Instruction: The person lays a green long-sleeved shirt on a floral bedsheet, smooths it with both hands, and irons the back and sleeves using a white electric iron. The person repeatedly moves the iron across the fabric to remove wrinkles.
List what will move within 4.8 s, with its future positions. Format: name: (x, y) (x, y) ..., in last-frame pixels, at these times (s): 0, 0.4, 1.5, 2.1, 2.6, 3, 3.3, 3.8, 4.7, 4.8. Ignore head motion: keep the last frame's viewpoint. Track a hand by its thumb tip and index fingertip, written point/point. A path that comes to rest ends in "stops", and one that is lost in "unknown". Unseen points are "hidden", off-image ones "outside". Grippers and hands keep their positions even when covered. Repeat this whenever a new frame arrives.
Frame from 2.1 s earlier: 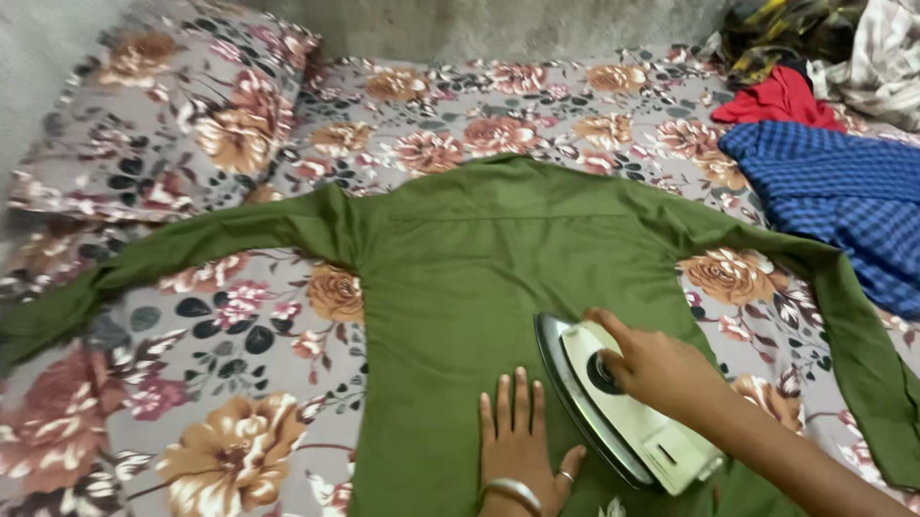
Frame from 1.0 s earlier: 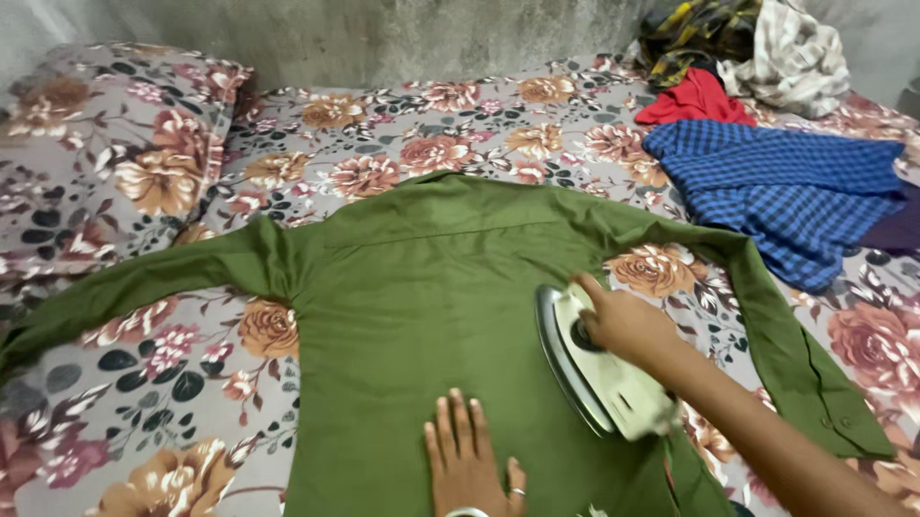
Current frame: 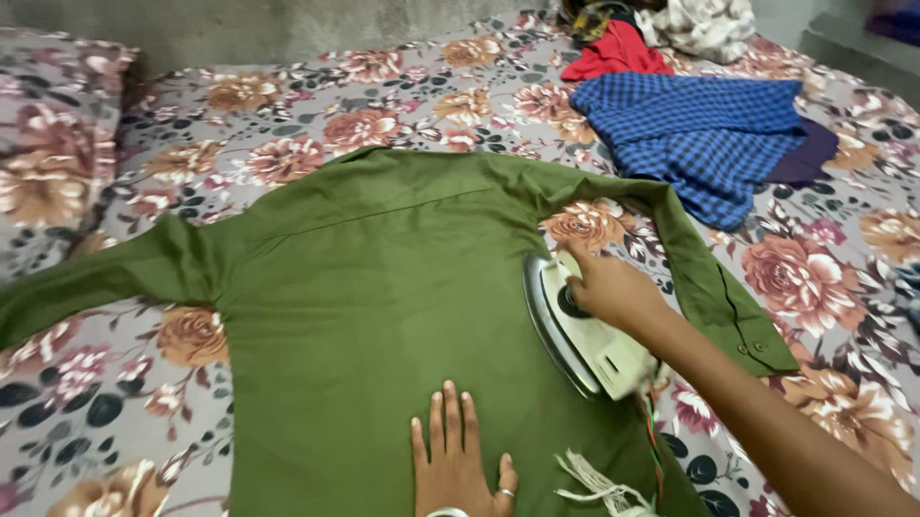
white electric iron: (588, 327) (613, 391) (558, 434) (499, 453) (440, 467) (371, 446) (341, 447) (309, 494) outside outside
left hand: (504, 459)/(462, 390) (520, 467)/(471, 402) (508, 514)/(434, 457) outside/(389, 478) outside/(345, 488) outside/(310, 509) outside outside outside outside
right hand: (571, 283)/(567, 243) (590, 348)/(571, 304) (533, 409)/(499, 365) (467, 421)/(434, 379) (408, 438)/(376, 393) (334, 424)/(307, 383) (303, 417)/(279, 373) (269, 468)/(235, 422) (272, 500)/(240, 451) outside/(293, 467)

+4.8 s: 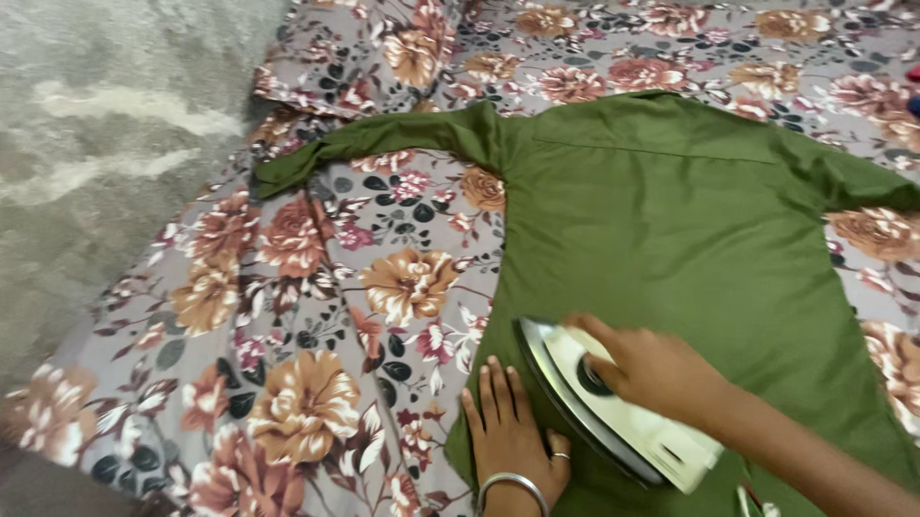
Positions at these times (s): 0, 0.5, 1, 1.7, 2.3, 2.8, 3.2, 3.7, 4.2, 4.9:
white electric iron: (617, 402) (651, 390) (682, 422) (751, 403) (823, 440) (914, 482) outside outside outside (890, 509)
left hand: (554, 438)/(502, 373) (629, 474)/(570, 391) (653, 489)/(609, 412) (673, 495)/(619, 415) outside/(732, 429) outside/(734, 430) (774, 516)/(732, 427) (766, 509)/(734, 427) outside/(814, 498) outside/(714, 441)
right hand: (594, 365)/(576, 320) (634, 345)/(633, 304) (671, 381)/(667, 333) (744, 351)/(750, 305) (813, 386)/(823, 334) (911, 423)/(918, 373) outside outside outside (875, 456)/(864, 403)

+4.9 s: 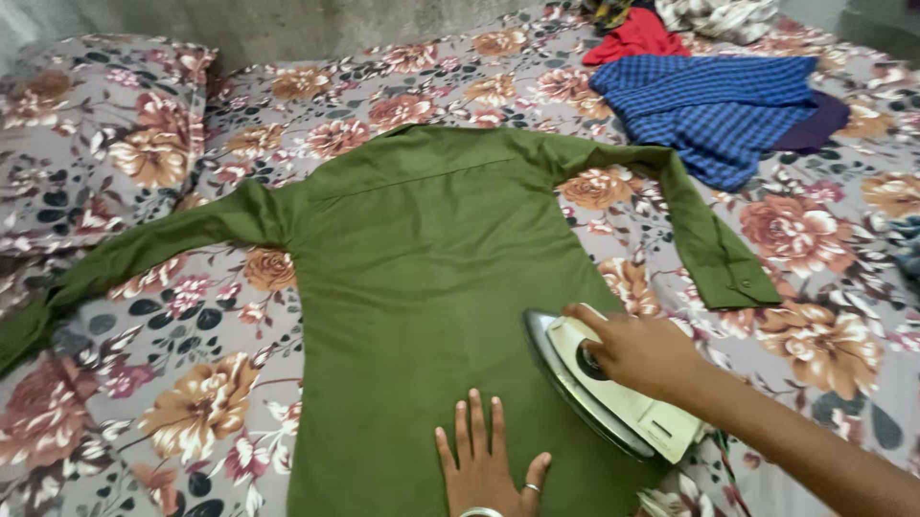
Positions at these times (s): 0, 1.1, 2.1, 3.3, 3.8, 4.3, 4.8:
white electric iron: (612, 383) (535, 393) (434, 408) (347, 410) (358, 485) (400, 484) (447, 448)
left hand: (546, 452)/(490, 396) (474, 471)/(411, 427) (390, 481)/(322, 449) (277, 508)/(247, 478) outside/(243, 503) (384, 474)/(290, 438) outside/(353, 441)
right hand: (593, 350)/(576, 313) (512, 369)/(487, 332) (400, 389)/(381, 350) (311, 381)/(290, 343) (327, 474)/(298, 435) (363, 477)/(333, 429) (425, 420)/(399, 367)

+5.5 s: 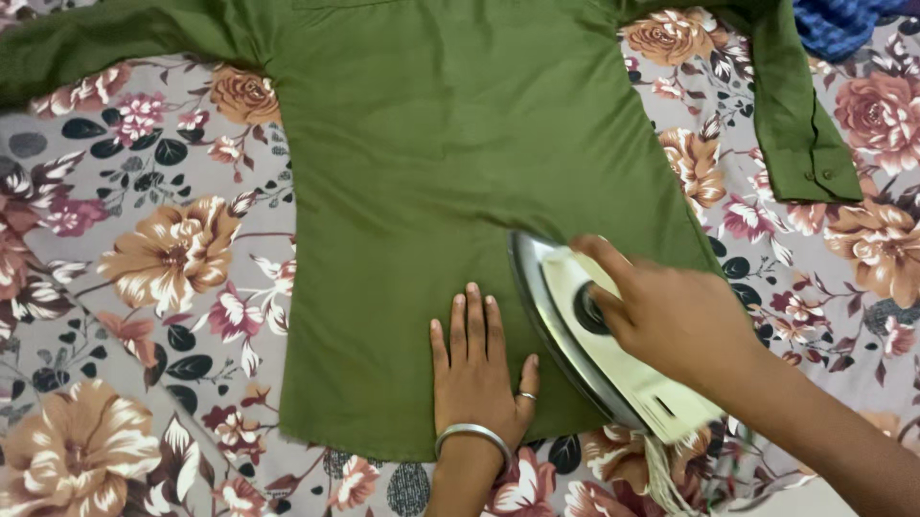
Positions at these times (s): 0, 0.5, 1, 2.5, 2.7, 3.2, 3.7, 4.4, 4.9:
white electric iron: (609, 335) (674, 300) (711, 250) (612, 146) (630, 181) (616, 167) (575, 164) (531, 196) (491, 196)
left hand: (530, 357)/(483, 297) (542, 358)/(494, 297) (642, 343)/(600, 266) (548, 233)/(503, 175) (547, 234)/(504, 174) (545, 236)/(501, 176) (541, 243)/(490, 185) (501, 266)/(441, 216) (461, 266)/(394, 216)
right hand: (594, 300)/(582, 239) (667, 252)/(671, 194) (715, 205)/(728, 149) (600, 99)/(599, 55) (618, 141)/(612, 98) (598, 133)/(585, 93) (554, 132)/(542, 90) (509, 169)/(486, 131) (465, 170)/(443, 131)

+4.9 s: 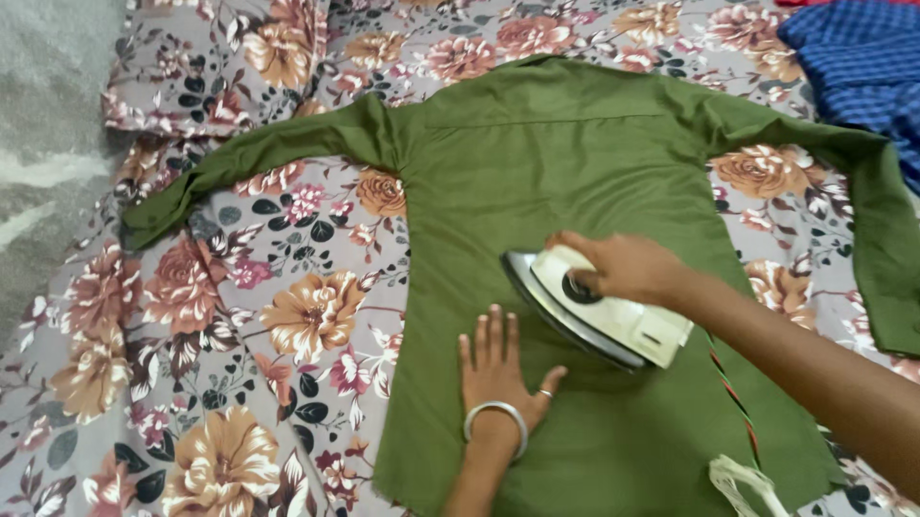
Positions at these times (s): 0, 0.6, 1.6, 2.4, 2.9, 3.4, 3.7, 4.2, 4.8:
white electric iron: (597, 306) (532, 295) (537, 182) (510, 187) (501, 180) (513, 173) (554, 190) (599, 215) (625, 187)
left hand: (560, 365)/(505, 309) (529, 374)/(469, 325) (493, 269)/(454, 228) (506, 245)/(465, 214) (505, 237)/(466, 208) (511, 250)/(477, 214) (542, 265)/(507, 228) (544, 265)/(505, 217) (582, 267)/(557, 229)
right hand: (576, 280)/(560, 244) (507, 268)/(490, 237) (518, 146)/(520, 113) (490, 155)/(478, 129) (475, 151)/(464, 121) (491, 142)/(487, 106) (540, 157)/(536, 127) (584, 180)/(577, 147) (606, 151)/(603, 116)

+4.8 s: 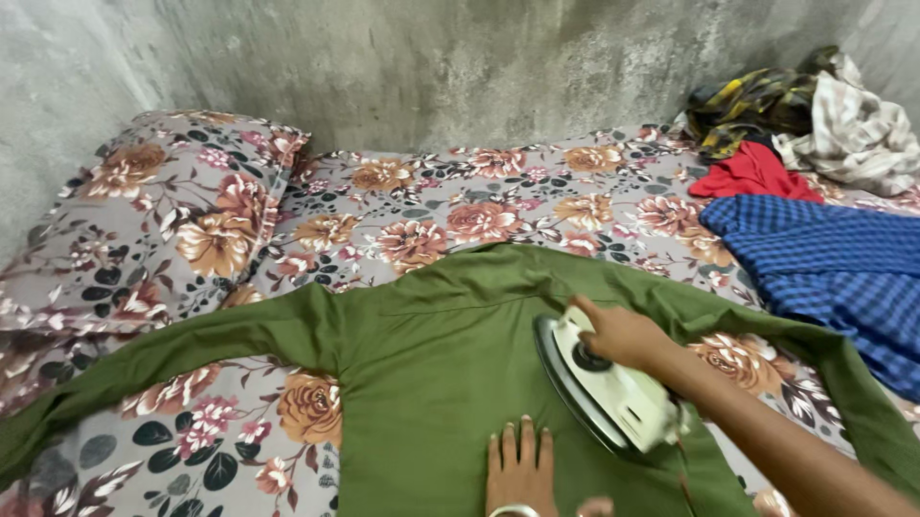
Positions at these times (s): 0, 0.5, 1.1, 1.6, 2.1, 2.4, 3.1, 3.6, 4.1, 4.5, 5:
white electric iron: (608, 381) (644, 355) (677, 377) (688, 381) (713, 426) outside (745, 481) outside outside outside outside
left hand: (572, 474)/(536, 421) (626, 491)/(577, 405) (637, 508)/(591, 419) outside/(602, 445) outside/(621, 479) outside/(633, 491) outside/(643, 503) outside/(641, 508) outside outside outside
right hand: (582, 340)/(573, 303) (634, 311)/(629, 274) (656, 336)/(648, 301) (666, 343)/(659, 305) (692, 378)/(683, 338) (741, 479)/(708, 429) (715, 430)/(698, 380) (729, 476)/(705, 421) outside/(758, 499) outside outside

